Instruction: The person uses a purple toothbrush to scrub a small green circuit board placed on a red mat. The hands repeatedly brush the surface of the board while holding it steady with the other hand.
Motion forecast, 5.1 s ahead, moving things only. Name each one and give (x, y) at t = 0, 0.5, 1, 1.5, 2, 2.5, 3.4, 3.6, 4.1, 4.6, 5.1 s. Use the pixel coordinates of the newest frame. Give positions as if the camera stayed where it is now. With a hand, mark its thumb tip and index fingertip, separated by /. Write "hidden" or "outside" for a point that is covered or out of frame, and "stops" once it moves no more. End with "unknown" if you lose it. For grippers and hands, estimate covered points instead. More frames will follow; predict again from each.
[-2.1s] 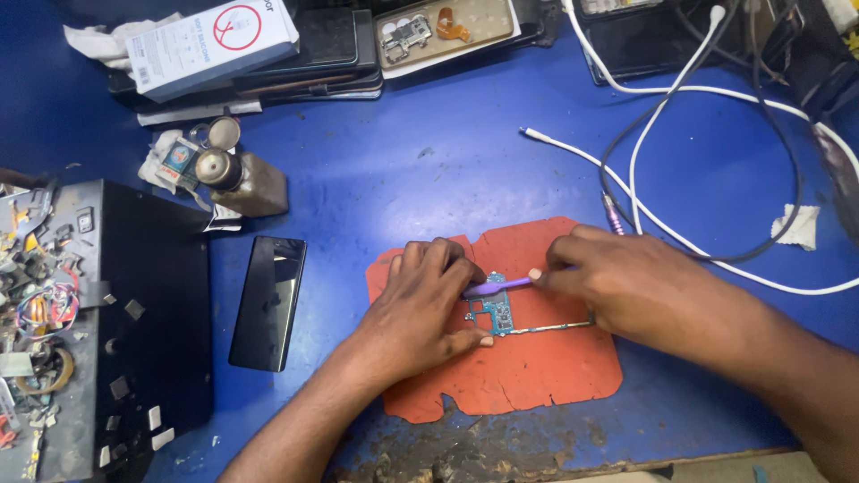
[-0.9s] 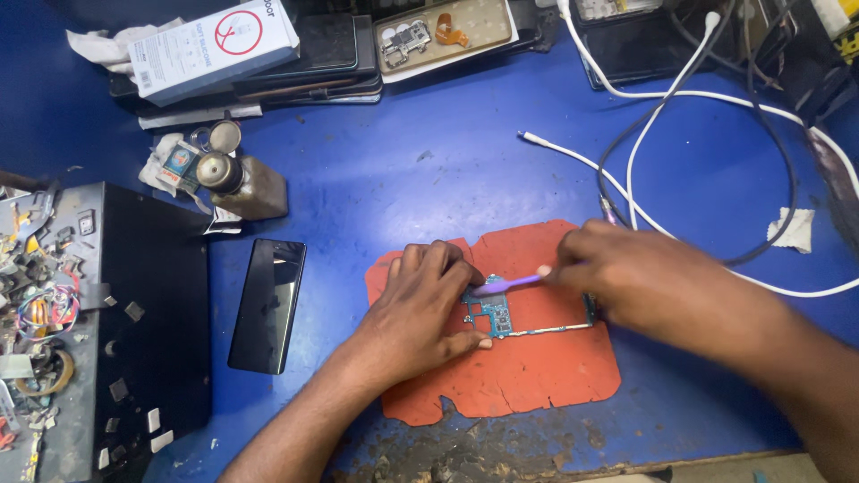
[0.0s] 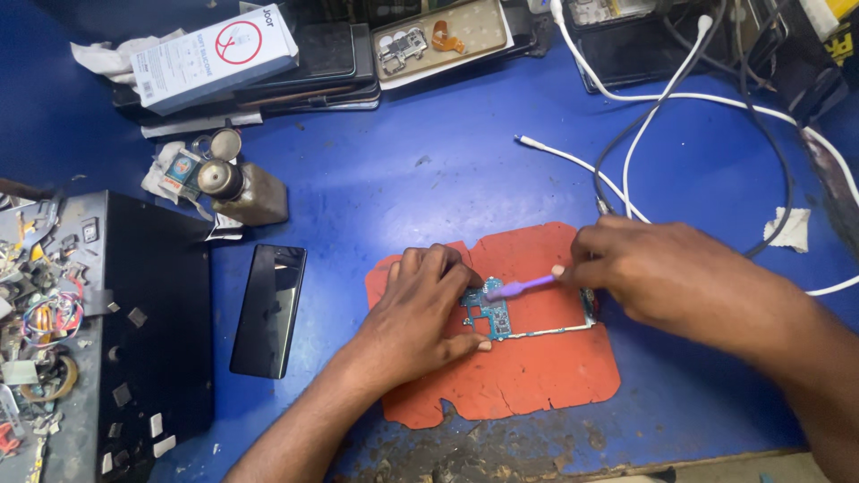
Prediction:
purple toothbrush: (534, 283) (518, 290) (534, 286) (522, 299) (519, 288) (524, 283) (510, 289) (519, 281) (526, 280) (509, 287) (525, 281)
right hand: (592, 292)/(554, 284) (602, 313)/(555, 296) (614, 295)/(569, 293) (600, 313)/(559, 306) (596, 312)/(552, 286) (586, 307)/(539, 285) (588, 320)/(532, 288) (590, 298)/(542, 276) (593, 297)/(545, 279) (590, 313)/(534, 288) (591, 295)/(545, 281)

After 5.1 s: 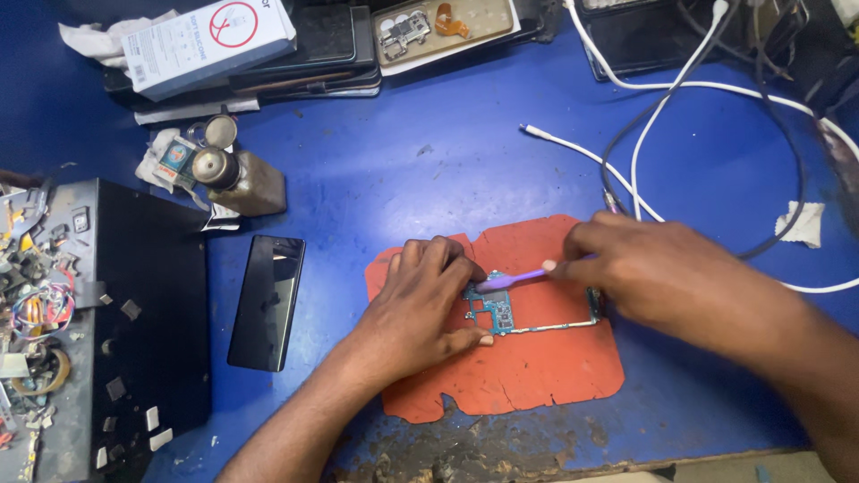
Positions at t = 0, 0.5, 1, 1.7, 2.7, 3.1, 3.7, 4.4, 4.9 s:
purple toothbrush: (529, 275) (515, 280) (532, 280) (538, 288) (523, 274) (511, 279) (521, 273) stops
right hand: (597, 290)/(549, 276) (595, 309)/(544, 280) (596, 295)/(557, 281) (612, 291)/(568, 287) (589, 302)/(541, 276) (585, 307)/(537, 282) (593, 293)/(544, 272) (602, 305)/(542, 272) (593, 300)/(545, 278)

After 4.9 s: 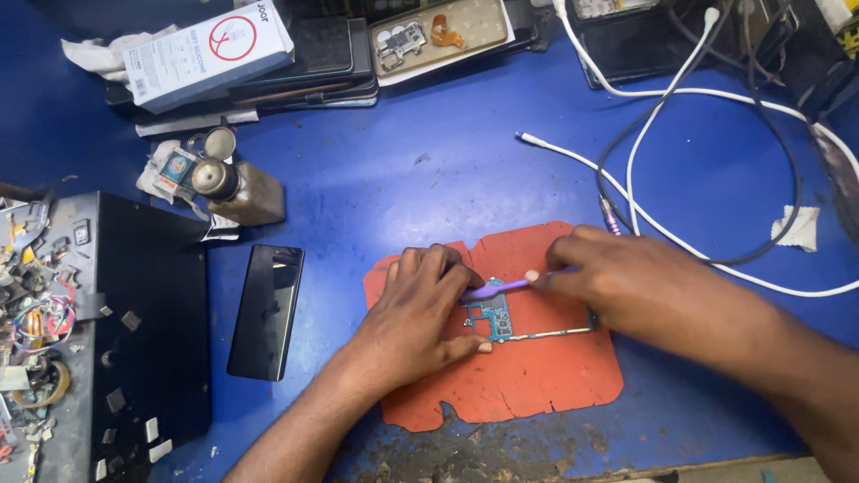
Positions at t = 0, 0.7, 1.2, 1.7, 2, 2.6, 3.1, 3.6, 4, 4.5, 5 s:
right hand: (589, 307)/(541, 286) (583, 306)/(540, 284) (580, 299)/(540, 280) (586, 309)/(530, 285) (581, 309)/(532, 287) (575, 301)/(540, 280) (590, 307)/(544, 283) (595, 309)/(546, 286) (594, 317)/(548, 294) (594, 310)/(555, 292) (599, 311)/(553, 299)

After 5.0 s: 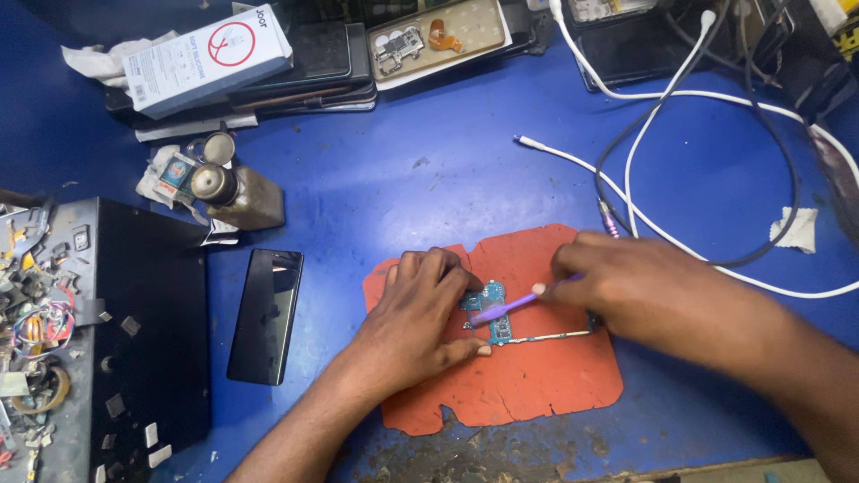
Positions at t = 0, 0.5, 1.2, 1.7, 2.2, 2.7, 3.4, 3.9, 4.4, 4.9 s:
purple toothbrush: (521, 302) (574, 266) (562, 264) (547, 281) (529, 297) (540, 267) (531, 283) (535, 264) (521, 286) (512, 285)
left hand: (487, 358)/(473, 288) (487, 360)/(486, 286) (487, 363)/(491, 290) (484, 368)/(494, 295) (484, 365)/(492, 294) stops
right hand: (597, 314)/(551, 303) (610, 235)/(590, 234) (586, 282)/(585, 251) (572, 267)/(569, 267) (561, 278)/(554, 282) (550, 263)/(557, 264) (557, 275)/(552, 276) (552, 261)/(547, 260) (555, 270)/(535, 275) (555, 262)/(531, 270)

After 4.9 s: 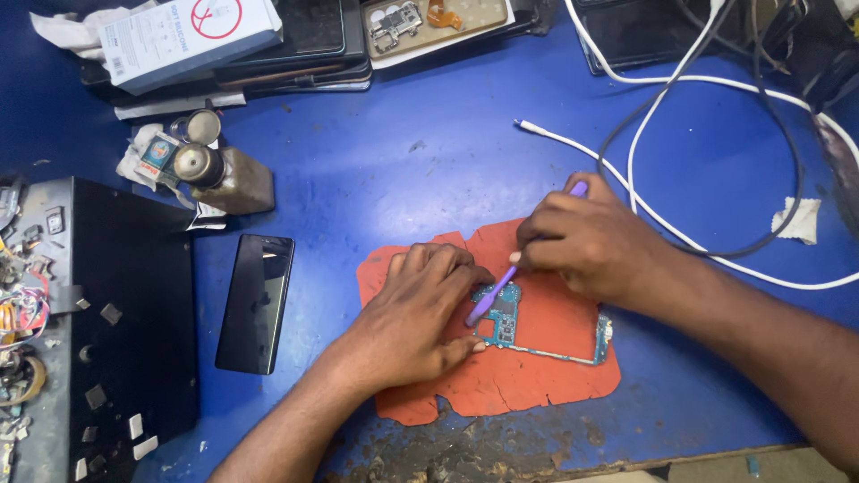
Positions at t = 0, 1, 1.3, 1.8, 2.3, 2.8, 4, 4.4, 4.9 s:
purple toothbrush: (510, 274) (516, 257) (517, 255) (520, 256) (518, 271) (529, 256) (541, 255) (537, 262) (534, 276)
right hand: (555, 251)/(531, 258) (543, 248)/(522, 250) (558, 247)/(524, 246) (563, 248)/(530, 247) (569, 256)/(547, 260) (575, 240)/(542, 242) (560, 250)/(549, 248) (573, 249)/(551, 253) (565, 265)/(548, 266)

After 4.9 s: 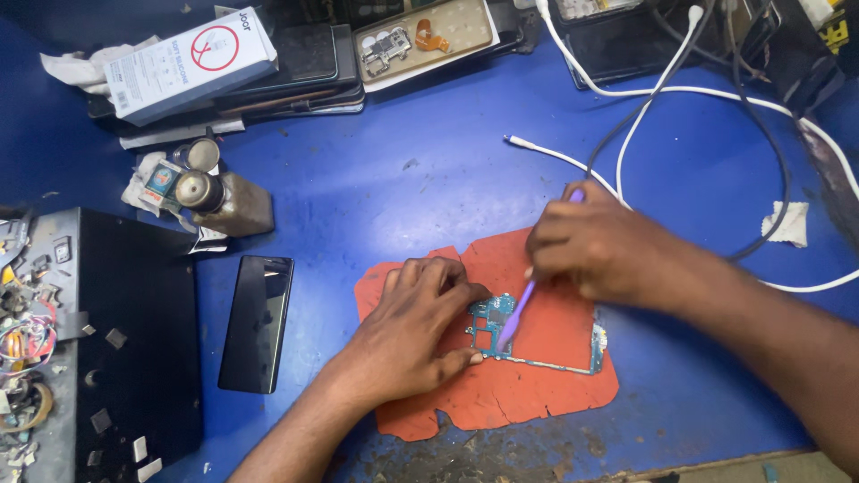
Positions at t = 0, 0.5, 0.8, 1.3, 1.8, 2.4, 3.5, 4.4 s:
purple toothbrush: (528, 290) (529, 283) (529, 284) (528, 273) (513, 292) (519, 290) (530, 282) (531, 261)
right hand: (558, 278)/(540, 279) (559, 274)/(544, 271) (555, 278)/(540, 275) (568, 271)/(542, 269) (562, 268)/(539, 270) (566, 273)/(540, 270) (559, 273)/(546, 272) (554, 251)/(542, 251)

